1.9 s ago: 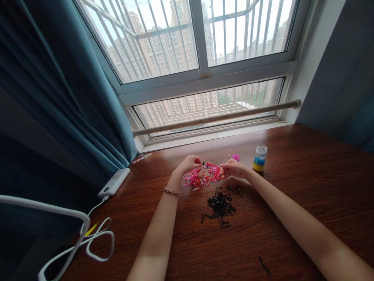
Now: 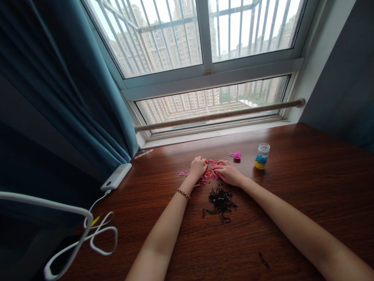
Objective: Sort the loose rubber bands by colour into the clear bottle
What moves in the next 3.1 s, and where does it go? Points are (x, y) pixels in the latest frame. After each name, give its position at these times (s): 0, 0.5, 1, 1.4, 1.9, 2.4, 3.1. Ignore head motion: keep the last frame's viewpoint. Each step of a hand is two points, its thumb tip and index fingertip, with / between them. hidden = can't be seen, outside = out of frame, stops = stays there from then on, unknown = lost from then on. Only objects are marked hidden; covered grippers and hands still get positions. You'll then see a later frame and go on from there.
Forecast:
left hand: (207, 164)/(207, 164) (203, 161)/(204, 161) (205, 160)/(204, 159) (206, 168)/(206, 170) (194, 176)/(194, 176) (199, 173)/(199, 172) (205, 183)/(205, 187)
right hand: (216, 173)/(214, 175) (220, 164)/(216, 163) (224, 177)/(220, 177) (222, 166)/(224, 167) (217, 170)/(212, 165) (221, 172)/(217, 173) (222, 182)/(220, 184)

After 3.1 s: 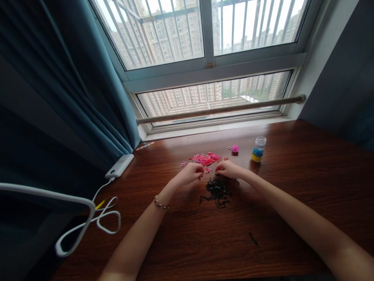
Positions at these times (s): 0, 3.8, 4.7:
left hand: (202, 173)/(203, 177) (205, 232)/(208, 224) (214, 189)/(213, 173)
right hand: (219, 173)/(217, 175) (233, 200)/(233, 182) (249, 158)/(268, 145)

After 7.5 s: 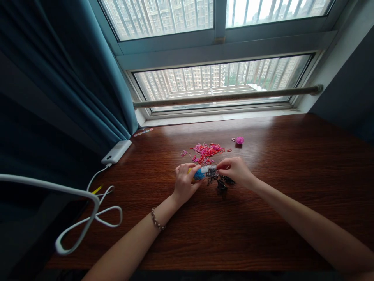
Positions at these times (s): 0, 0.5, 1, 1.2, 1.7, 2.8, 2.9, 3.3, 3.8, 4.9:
clear plastic bottle: (203, 173) (199, 168) (240, 167) (245, 172) (243, 173) (239, 178) (239, 178) (239, 179) (243, 176) (247, 171)
left hand: (203, 177)/(201, 168) (203, 177)/(198, 168) (209, 189)/(212, 169) (214, 185)/(220, 167) (215, 173)/(218, 173) (226, 176)/(226, 168) (225, 176)/(225, 168) (226, 175)/(225, 171) (210, 177)/(212, 173) (222, 193)/(229, 177)
right hand: (218, 171)/(216, 170) (213, 177)/(209, 161) (239, 171)/(237, 158) (244, 175)/(242, 164) (244, 176)/(241, 166) (239, 184)/(234, 173) (239, 184)/(234, 173) (238, 186)/(233, 173) (242, 179)/(238, 167) (246, 175)/(244, 163)

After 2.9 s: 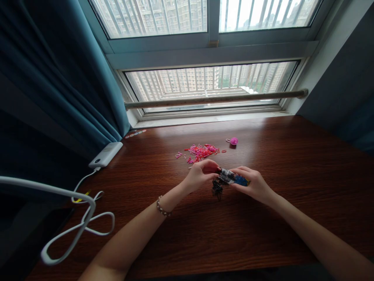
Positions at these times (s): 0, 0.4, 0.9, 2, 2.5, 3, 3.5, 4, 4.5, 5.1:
clear plastic bottle: (234, 178) (233, 180) (238, 176) (241, 171) (241, 172) (237, 176) (233, 182) (233, 182) (233, 179) (204, 166)
left hand: (220, 177)/(220, 169) (221, 175)/(220, 172) (205, 178)/(207, 174) (218, 194)/(224, 178) (214, 190)/(216, 184) (213, 178)/(214, 179) (218, 179)/(218, 174) (219, 178)/(219, 176) (225, 189)/(222, 165) (207, 176)/(201, 163)
right hand: (233, 184)/(229, 173) (233, 186)/(228, 174) (236, 180)/(233, 168) (240, 175)/(238, 164) (239, 176)/(237, 164) (236, 182)/(232, 171) (233, 190)/(227, 178) (232, 191)/(226, 178) (235, 184)/(230, 169) (232, 170)/(228, 169)

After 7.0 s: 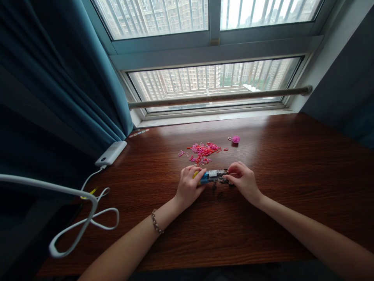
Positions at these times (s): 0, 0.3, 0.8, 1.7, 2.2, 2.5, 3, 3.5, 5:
clear plastic bottle: (208, 176) (209, 177) (209, 174) (197, 166) (197, 166) (197, 166) (200, 170) (207, 174) (211, 178)
bunch of black rubber bands: (224, 176) (224, 179) (225, 182) (224, 184) (224, 185) (226, 184) (225, 184) (228, 177) (229, 184)
left hand: (205, 183)/(207, 170) (205, 183)/(207, 171) (205, 181)/(204, 168) (200, 176)/(196, 168) (201, 176)/(196, 168) (201, 176)/(196, 168) (203, 178)/(198, 168) (203, 180)/(203, 168) (209, 185)/(208, 172)
right hand: (225, 176)/(229, 174) (226, 174)/(223, 176) (232, 171)/(227, 167) (219, 189)/(213, 175) (224, 182)/(224, 185) (229, 171)/(229, 172) (225, 186)/(221, 185) (229, 173)/(227, 171) (228, 175)/(225, 173)

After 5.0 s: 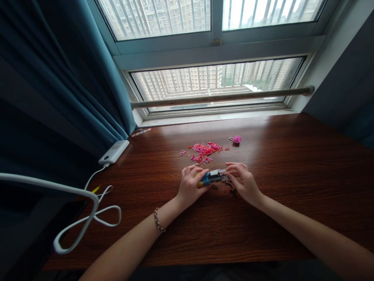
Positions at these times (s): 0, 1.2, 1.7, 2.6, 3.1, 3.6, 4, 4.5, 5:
clear plastic bottle: (212, 177) (197, 164) (197, 164) (212, 177) (211, 176) (207, 172) (212, 178) (222, 184) (240, 172)
bunch of black rubber bands: (230, 183) (227, 181) (227, 186) (228, 173) (226, 172) (215, 166) hidden hidden hidden
left hand: (210, 184)/(209, 171) (200, 173)/(196, 165) (200, 174)/(197, 166) (212, 185)/(210, 172) (210, 184)/(209, 171) (208, 181)/(206, 170) (211, 185)/(209, 172) (221, 196)/(216, 175) (220, 199)/(227, 196)
right hand: (229, 174)/(226, 173) (228, 174)/(228, 180) (230, 189)/(226, 188) (230, 173)/(227, 172) (237, 173)/(230, 170) (233, 178)/(228, 166) (226, 184)/(224, 169) (225, 190)/(229, 166) (236, 171)/(242, 161)

